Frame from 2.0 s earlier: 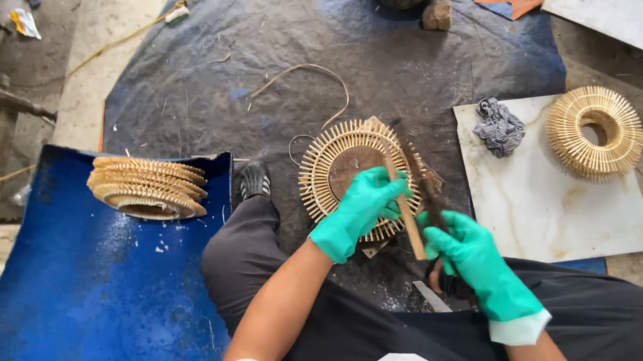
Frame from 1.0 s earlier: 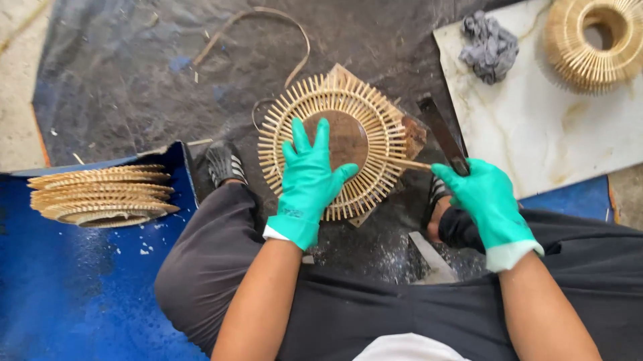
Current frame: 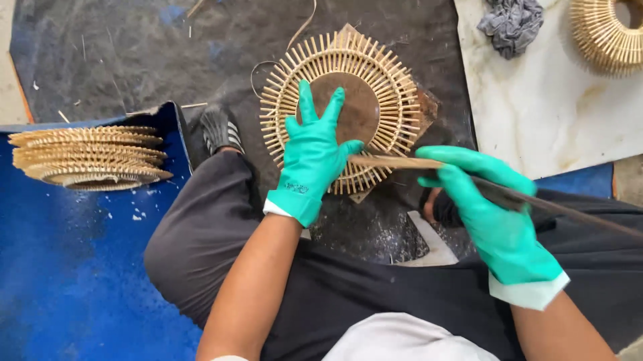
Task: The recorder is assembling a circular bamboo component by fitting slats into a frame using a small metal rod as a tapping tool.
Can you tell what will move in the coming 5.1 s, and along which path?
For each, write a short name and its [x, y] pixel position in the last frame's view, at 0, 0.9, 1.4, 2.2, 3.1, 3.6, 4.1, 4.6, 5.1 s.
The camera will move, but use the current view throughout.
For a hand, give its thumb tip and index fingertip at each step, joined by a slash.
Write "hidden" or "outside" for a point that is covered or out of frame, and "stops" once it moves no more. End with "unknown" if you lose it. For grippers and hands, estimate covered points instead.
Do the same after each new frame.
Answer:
circular bamboo slat frame: [340, 113] [343, 113] [343, 112] [349, 115] [350, 122] stops
flat bamboo stick: [399, 162] [385, 187] [375, 176] [426, 119] [423, 115] [486, 114] [413, 195] [458, 130] [419, 114]
dark flat metal rod: [553, 208] [548, 218] [540, 210] [501, 98] [492, 95] [563, 128] [451, 230] [525, 149] [475, 96]
left hand: [356, 148]/[339, 90] [348, 146]/[344, 91] [348, 147]/[344, 91] [358, 149]/[342, 92] [361, 155]/[350, 96] [361, 151]/[344, 95] [362, 151]/[350, 93] [350, 159]/[358, 106] [359, 157]/[349, 97]
right hand: [444, 175]/[436, 156] [439, 186]/[433, 171] [428, 174]/[421, 161] [457, 119]/[465, 129] [458, 112]/[472, 114] [509, 132]/[494, 145] [447, 180]/[419, 188] [505, 129]/[495, 122] [451, 111]/[475, 116]

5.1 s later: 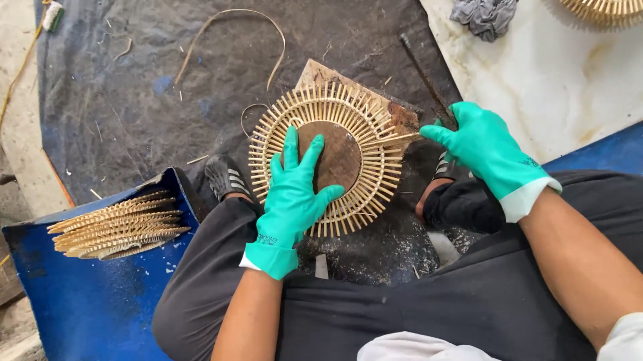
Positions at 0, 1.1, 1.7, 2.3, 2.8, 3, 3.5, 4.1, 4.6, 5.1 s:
circular bamboo slat frame: [325, 159] [331, 182] [339, 174] [340, 175] [340, 178] [332, 173] [341, 176] [332, 181] [338, 171] [325, 155]
flat bamboo stick: [395, 139] hidden hidden hidden hidden hidden hidden hidden hidden [379, 144]
dark flat metal rod: [447, 112] [396, 139] hidden hidden hidden hidden hidden hidden hidden [418, 183]
left hand: [341, 195]/[319, 140] [347, 185]/[318, 137] [305, 131]/[293, 124] [305, 134]/[289, 131] [299, 138]/[282, 139] [288, 150]/[268, 143] [289, 156]/[281, 153] [289, 172]/[264, 152] [299, 190]/[279, 163] [255, 162]/[243, 145]
right hand: [424, 132]/[453, 130] [403, 141]/[403, 132] [328, 121]/[350, 115] [325, 122]/[347, 118] [327, 121]/[345, 116] [329, 123]/[355, 118] [333, 114]/[354, 111] [344, 97]/[369, 102] [342, 78]/[367, 81] [384, 59]/[405, 64]

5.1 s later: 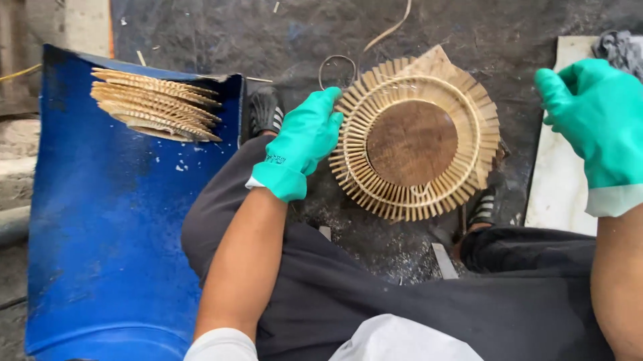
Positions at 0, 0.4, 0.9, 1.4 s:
flat bamboo stick: [500, 150] [500, 150] [500, 160] [529, 122]
dark flat metal rod: [463, 216] [463, 216] [463, 216] [492, 153]
left hand: [339, 113]/[336, 89] [346, 139]/[338, 118] [405, 159]/[384, 96] [403, 153]/[386, 101]
right hand: [541, 76]/[555, 92] [517, 128]/[540, 130] [463, 167]/[518, 138] [511, 153]/[508, 146]

